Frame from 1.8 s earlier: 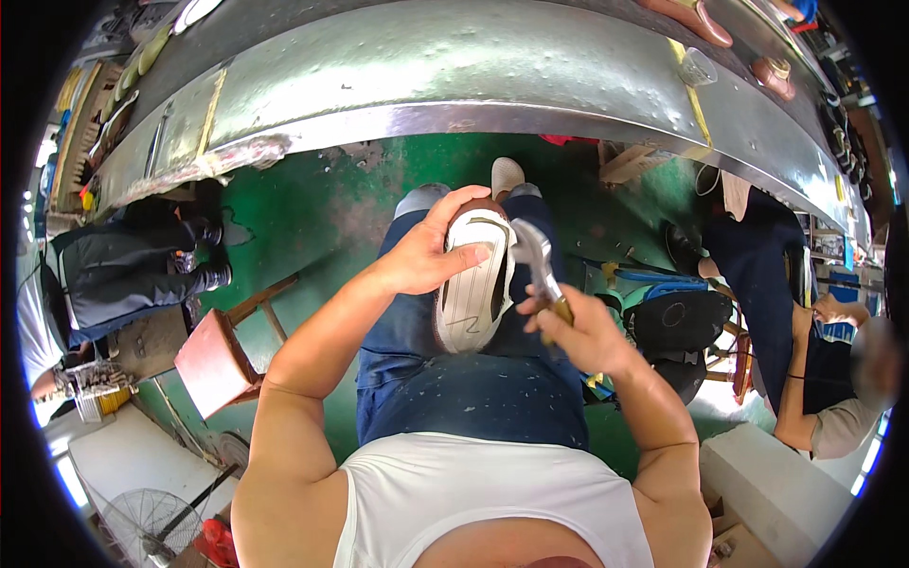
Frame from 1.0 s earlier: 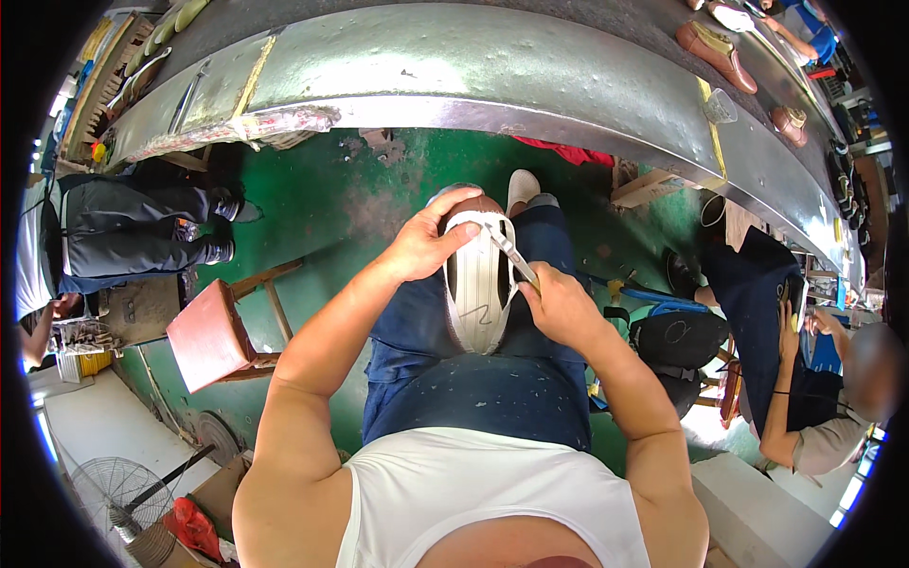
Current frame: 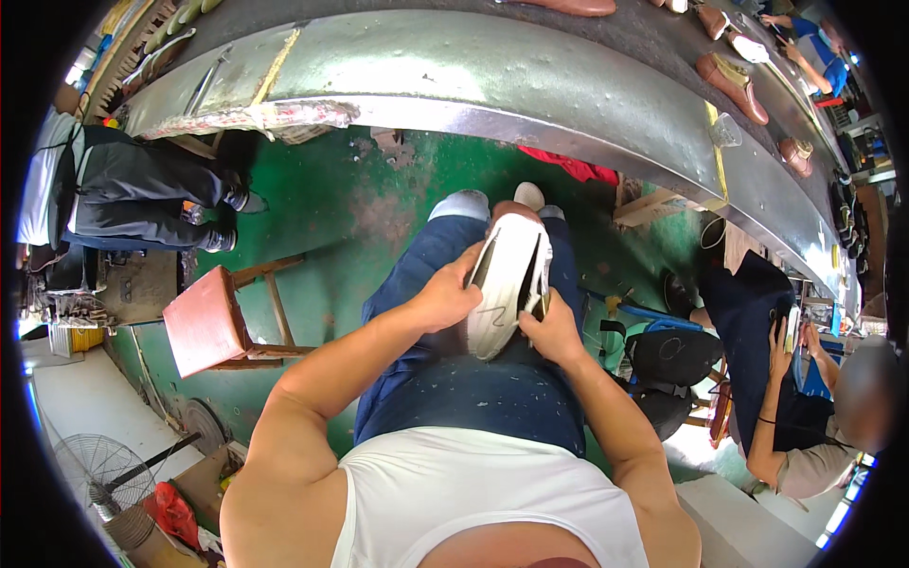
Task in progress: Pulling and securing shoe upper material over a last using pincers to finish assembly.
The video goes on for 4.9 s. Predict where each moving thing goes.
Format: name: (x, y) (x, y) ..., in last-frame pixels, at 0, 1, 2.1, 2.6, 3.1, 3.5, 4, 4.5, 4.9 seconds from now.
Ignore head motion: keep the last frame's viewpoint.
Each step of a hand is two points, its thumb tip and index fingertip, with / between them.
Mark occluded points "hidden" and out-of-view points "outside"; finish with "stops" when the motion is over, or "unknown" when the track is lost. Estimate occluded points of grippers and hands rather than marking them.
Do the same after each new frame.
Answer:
metal lasting pincers: (540, 288) (529, 310) (566, 260) (552, 261) (583, 307) (577, 298) (556, 281) (537, 294) (580, 285)
brown shoe on last, marked 2: (506, 280) (524, 279) (531, 272) (524, 276) (537, 248) (517, 279) stops
left hand: (475, 285)/(488, 238) (489, 250)/(510, 262) (528, 282)/(539, 245) (502, 285)/(494, 263) (500, 269)/(513, 201) (541, 202)/(537, 225) (506, 240)/(520, 250) (527, 250)/(519, 239) (536, 254)/(525, 242)
right hand: (522, 308)/(534, 294) (537, 337)/(547, 327) (563, 267)/(570, 266) (552, 282)/(561, 287) (567, 327)/(566, 318) (575, 325)/(571, 317) (564, 307)/(575, 304) (531, 316)/(528, 321) (580, 299)/(566, 305)

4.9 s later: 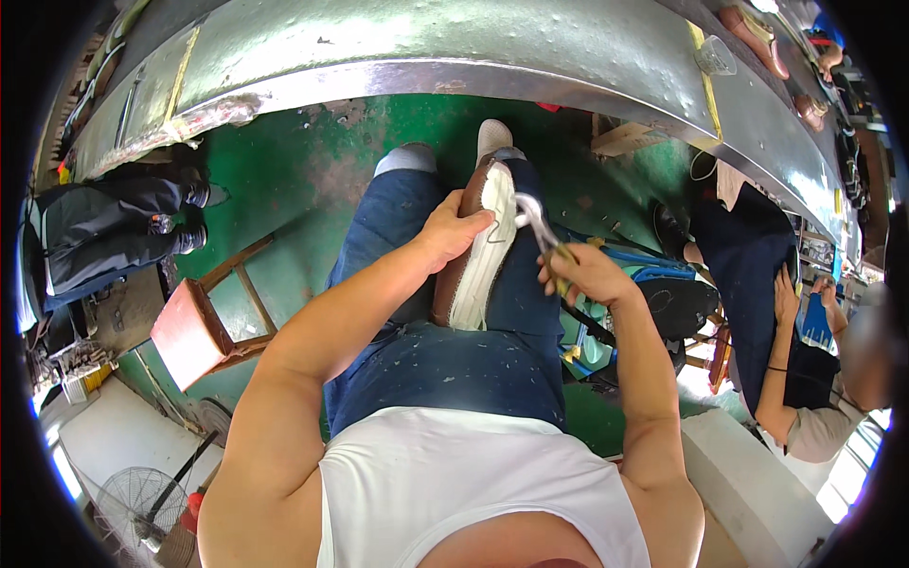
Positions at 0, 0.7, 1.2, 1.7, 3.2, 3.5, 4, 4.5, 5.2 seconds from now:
metal lasting pincers: (547, 243) (515, 283) (510, 293) (513, 312) (548, 276) (537, 272) (514, 311) stops
brown shoe on last, marked 2: (474, 243) (477, 245) (479, 245) (483, 246) (474, 230) (450, 99) (434, 85) (443, 59) (452, 71)
left hand: (493, 212)/(483, 197) (508, 225)/(491, 204) (489, 242)/(477, 201) (486, 253)/(464, 197) (478, 194)/(475, 183) (373, 71)/(460, 71) (366, 58)/(450, 45) (390, 29)/(461, 25) (393, 43)/(472, 40)
right hand: (548, 261)/(535, 266) (530, 311)/(536, 287) (513, 313)/(527, 302) (520, 338)/(539, 328) (553, 284)/(537, 297) (535, 297)/(541, 303) (527, 292)/(538, 260) (605, 52)/(623, 20) (474, 179)/(463, 152)

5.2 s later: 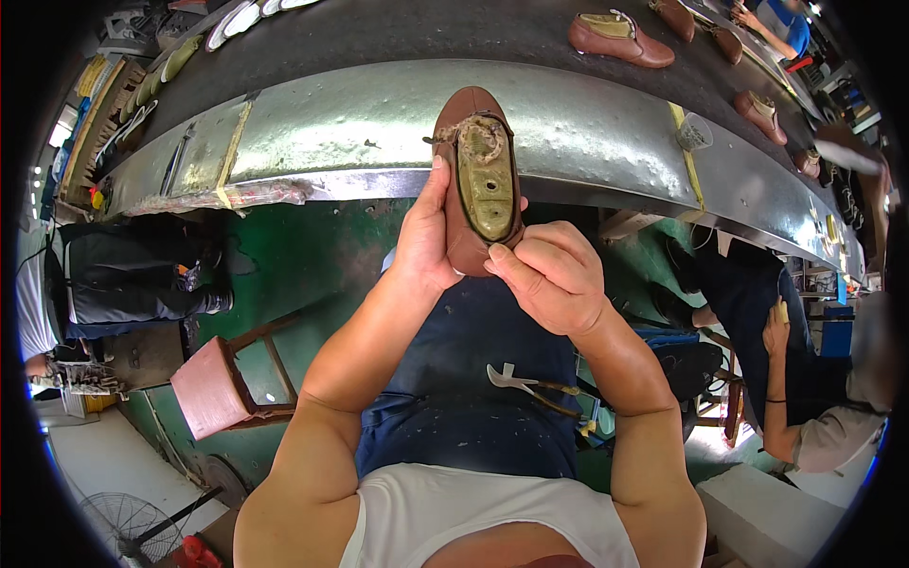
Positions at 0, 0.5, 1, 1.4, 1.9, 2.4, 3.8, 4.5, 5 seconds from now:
metal lasting pincers: (528, 386) (528, 386) (528, 386) (528, 386) (528, 386) (528, 386) (618, 122) stops
brown shoe on last, marked 2: (479, 180) (486, 178) (472, 143) (569, 21) stops
left hand: (435, 158)/(495, 156) (439, 176)/(488, 169) (450, 104)/(501, 116) outside/(510, 12) (414, 263)/(411, 241) (366, 334)/(362, 345) (315, 120)/(307, 109) (339, 106)/(321, 98) (331, 107)/(316, 97)
right hand: (499, 271)/(493, 251) (464, 260)/(476, 242) (585, 163)/(610, 127) (590, 164)/(613, 135) (590, 161)/(612, 142) (588, 184)/(618, 156) (624, 143)/(640, 130) (621, 135)/(636, 128) (619, 134)/(635, 128)

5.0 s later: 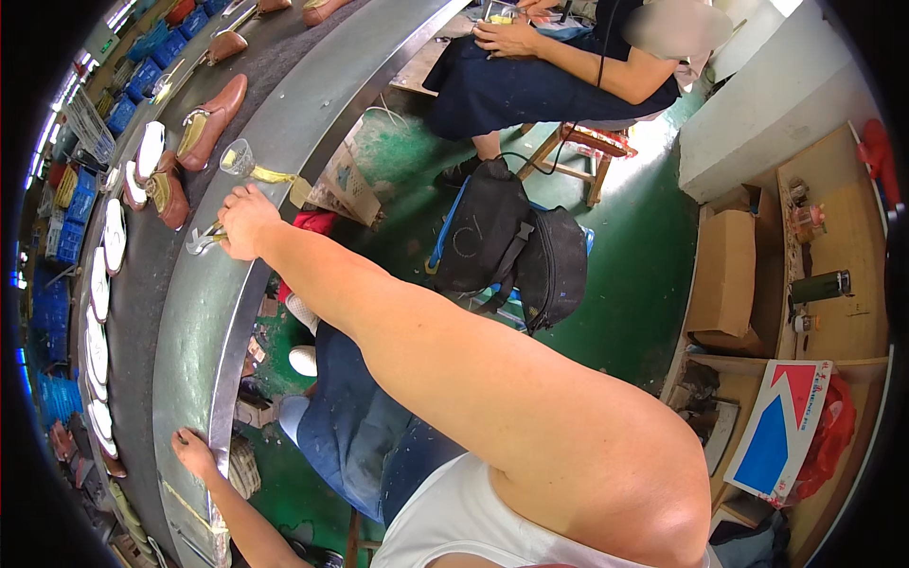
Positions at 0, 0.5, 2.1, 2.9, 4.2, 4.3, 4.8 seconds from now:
metal lasting pincers: (213, 236) (215, 235) (231, 215) (240, 208) (198, 248) (202, 248) (232, 234)
brown shoe on last, marked 5: (97, 345) (97, 345) (97, 345) (97, 345) (108, 312) (108, 311) (131, 377)
brown shoe on last, white insole: (91, 368) (91, 368) (91, 368) (91, 368) (94, 327) (93, 327) (107, 391)
left hand: (180, 428)/(173, 432) (185, 428)/(178, 431) (413, 467)/(411, 472) (151, 412)/(152, 410) (109, 333)/(107, 349) (111, 327)/(110, 342) (137, 391)/(142, 407)
right hand: (224, 244)/(227, 219) (225, 244)/(228, 217) (252, 211)/(248, 185) (270, 202)/(258, 177) (238, 231)/(215, 217) (237, 239)/(226, 213) (269, 225)/(247, 200)

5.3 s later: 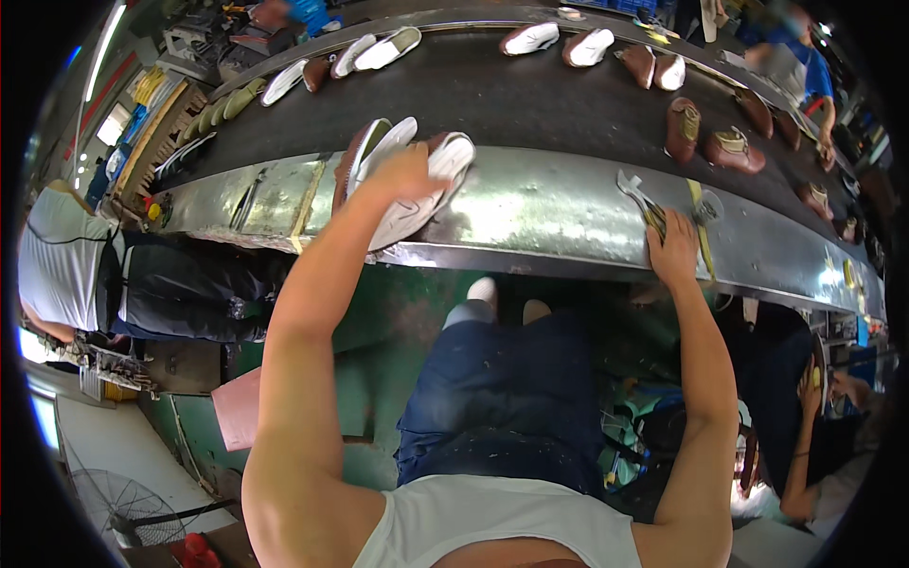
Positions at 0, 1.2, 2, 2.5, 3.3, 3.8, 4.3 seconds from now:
metal lasting pincers: (646, 207) (541, 388) (549, 352) (560, 361) (548, 404) (547, 403) (568, 374)
brown shoe on last, marked 5: (423, 192) (501, 398) (497, 382) (514, 380) (535, 382) (526, 373) (528, 372)
brown shoe on last, white insole: (371, 162) (356, 220) stops
left hand: (448, 186)/(423, 149) (505, 357)/(509, 322) (503, 339)/(505, 311) (504, 377)/(513, 347) (517, 413)/(510, 367) (503, 366)/(506, 359) (528, 383)/(536, 352)
right hand: (650, 232)/(667, 211) (537, 413)/(530, 415) (543, 380)/(549, 382) (541, 385)/(552, 376) (570, 417)/(567, 388) (562, 423)/(564, 398) (573, 393)/(581, 387)

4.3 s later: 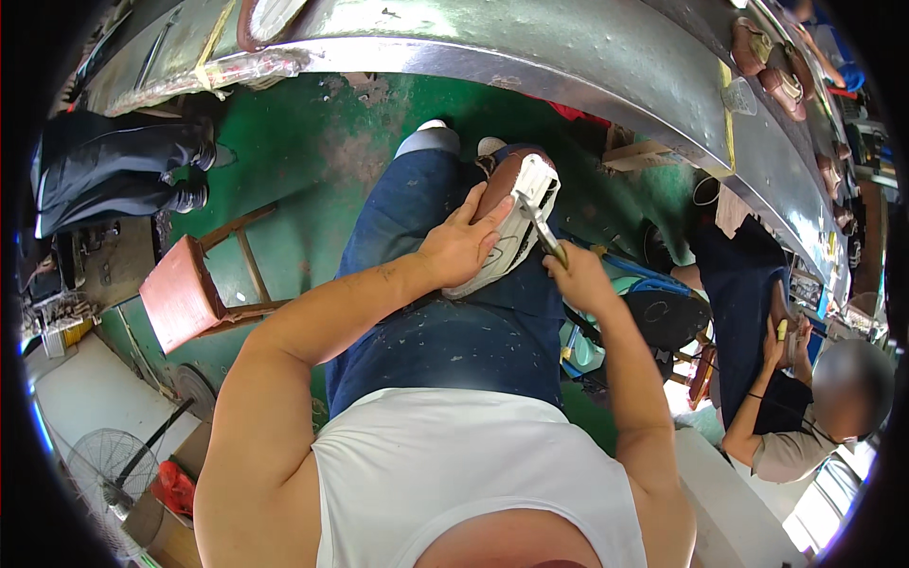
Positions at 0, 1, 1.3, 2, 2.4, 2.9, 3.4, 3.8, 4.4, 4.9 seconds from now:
metal lasting pincers: (544, 231) (594, 246) (574, 253) (527, 238) (512, 241) (547, 238) (542, 206) (516, 271) (517, 266) (518, 299)
brown shoe on last, marked 5: (504, 223) (516, 202) (481, 219) (498, 234) (485, 233) (490, 230) (493, 233) (498, 234) (495, 229) (506, 237)
left hand: (494, 235)/(507, 198) (532, 202)/(557, 119) (491, 141)/(521, 165) (482, 176)/(509, 196) (474, 185)/(499, 195) (507, 195)/(512, 188) (514, 212)/(517, 195) (518, 213)/(522, 196) (495, 244)/(501, 189) (507, 244)/(500, 191)
right hand: (548, 257)/(558, 250) (579, 259)/(572, 252) (565, 278)/(566, 270) (536, 269)/(542, 244) (507, 266)/(515, 268) (546, 247)/(532, 260) (548, 231)/(558, 250) (539, 296)/(542, 264) (538, 274)/(534, 257) (538, 324)/(542, 298)

